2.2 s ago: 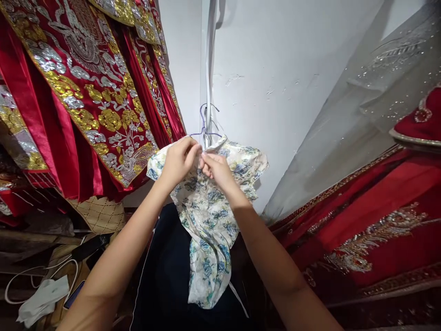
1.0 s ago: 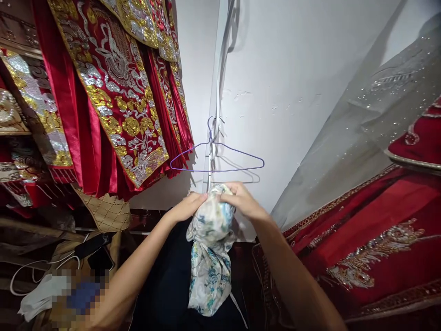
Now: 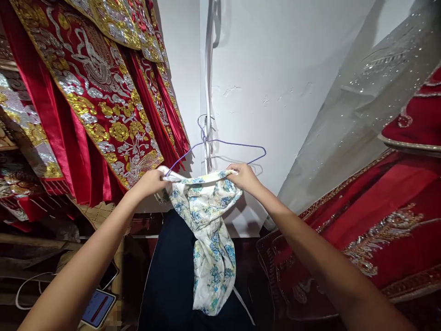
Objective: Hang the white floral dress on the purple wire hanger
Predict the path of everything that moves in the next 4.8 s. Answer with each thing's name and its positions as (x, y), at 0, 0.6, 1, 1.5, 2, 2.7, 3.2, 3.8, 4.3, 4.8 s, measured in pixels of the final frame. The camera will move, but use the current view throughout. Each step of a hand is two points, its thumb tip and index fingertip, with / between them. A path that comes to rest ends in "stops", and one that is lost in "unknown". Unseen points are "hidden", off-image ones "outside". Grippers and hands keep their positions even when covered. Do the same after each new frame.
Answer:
white floral dress: (210, 230) (217, 220) (216, 220) (223, 214) (218, 214) (159, 245) (205, 211) (201, 215) (205, 208) (204, 208)
purple wire hanger: (212, 153) (209, 149) (209, 149) (207, 144) (204, 145) (190, 167) (210, 149) (207, 152) stops
left hand: (172, 183)/(166, 184) (176, 160)/(181, 157) (172, 157)/(175, 158) (181, 154)/(183, 152) (178, 155)/(179, 154) (202, 158)/(205, 155) (191, 193)/(185, 185) (191, 206)/(184, 198) (204, 217)/(192, 205) (203, 220)/(193, 206)
right hand: (227, 177)/(224, 177) (246, 153)/(250, 158) (245, 174)/(247, 167) unknown

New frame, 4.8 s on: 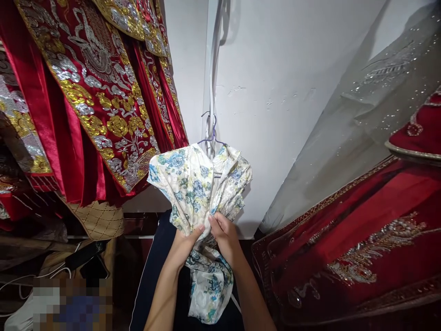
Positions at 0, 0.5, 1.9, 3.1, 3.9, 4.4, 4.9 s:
white floral dress: (204, 210) (207, 209) (220, 219) (208, 239) (209, 227) (220, 226) (216, 215)
purple wire hanger: (209, 150) (209, 150) (209, 150) (209, 150) (230, 149) (219, 148) (215, 141)
left hand: (203, 223)/(192, 207) (208, 224)/(207, 215) (178, 201)/(180, 204) (184, 206)/(179, 210) (176, 165)/(181, 161) (179, 154)/(183, 154) (175, 154)/(177, 154)
right hand: (211, 218)/(217, 232) (208, 219)/(204, 230) (227, 211)/(225, 222) unknown

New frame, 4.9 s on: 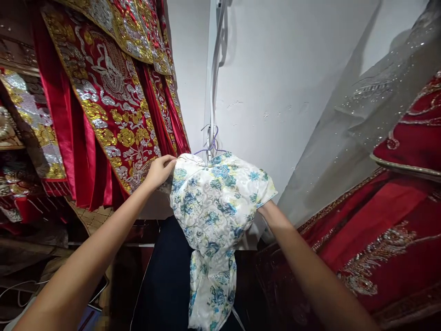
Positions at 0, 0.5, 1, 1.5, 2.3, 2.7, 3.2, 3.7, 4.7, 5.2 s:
white floral dress: (216, 222) (227, 217) (191, 261) (205, 214) (212, 226) (209, 221) (211, 220) (212, 225) (227, 224) (215, 255)
purple wire hanger: (214, 153) (227, 141) (196, 188) (210, 145) (211, 163) stops
left hand: (177, 162)/(180, 163) (198, 149)/(196, 136) (204, 177)/(207, 185) unknown

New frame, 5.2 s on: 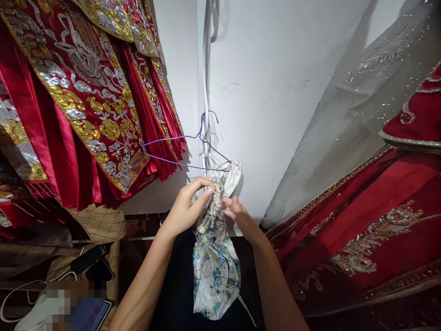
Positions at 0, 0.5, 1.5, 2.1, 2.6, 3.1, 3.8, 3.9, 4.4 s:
white floral dress: (216, 246) (222, 250) (212, 230) (217, 220) (219, 218) (214, 215) (218, 227) (194, 246) (203, 215)
purple wire hanger: (193, 151) (193, 151) (222, 153) (208, 148) (206, 145) (202, 143) (170, 160) (163, 174) (224, 149)
left hand: (213, 192)/(216, 194) (223, 215)/(219, 218) (166, 187)/(166, 186) (169, 157)/(173, 152) (164, 154)/(168, 153) (164, 160)/(167, 157) (179, 156)/(181, 164) (181, 158)/(185, 164) (176, 173)/(189, 171)
right hand: (230, 197)/(214, 202) (232, 216)/(239, 221) (237, 182)/(234, 185) (255, 170)/(253, 164) (258, 162)/(250, 165) unknown

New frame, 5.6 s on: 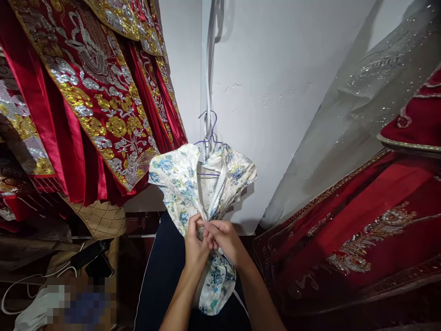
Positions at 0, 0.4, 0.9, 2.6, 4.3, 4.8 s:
white floral dress: (205, 210) (213, 213) (212, 214) (213, 251) (215, 232) (217, 223)
purple wire hanger: (208, 151) (208, 151) (208, 151) (208, 151) (228, 157) (222, 152)
left hand: (209, 229)/(204, 216) (216, 232)/(219, 233) (210, 165)/(213, 162) (218, 189)/(221, 190) (177, 169)/(172, 172) (183, 157)/(188, 157)
right hand: (207, 224)/(206, 239) (227, 139)/(222, 151) (213, 161)/(213, 167) (221, 193)/(207, 193) (245, 189)/(236, 182) (265, 181)/(266, 155)

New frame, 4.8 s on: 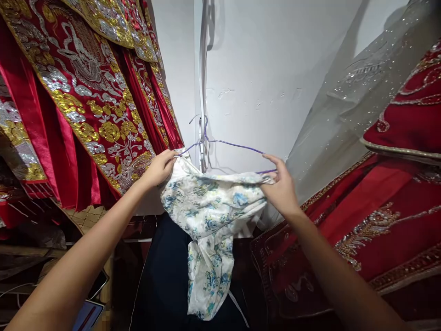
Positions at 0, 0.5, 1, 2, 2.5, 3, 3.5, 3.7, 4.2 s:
white floral dress: (211, 225) (216, 218) (213, 216) (154, 248) (196, 206) (197, 215) (197, 215) (193, 215) (201, 212)
purple wire hanger: (215, 154) (210, 148) (204, 146) (166, 185) (201, 139) (199, 155) stops
left hand: (177, 160)/(182, 160) (168, 153)/(170, 154) (164, 161)/(166, 163) (161, 147)/(193, 154) unknown
right hand: (257, 183)/(258, 157) (256, 159)/(252, 165) (272, 163)/(253, 167) (204, 196)/(198, 169) (227, 157)/(229, 136) (218, 189)/(216, 182) (205, 221)/(207, 233) (205, 222)/(205, 231) (199, 228)/(199, 241)

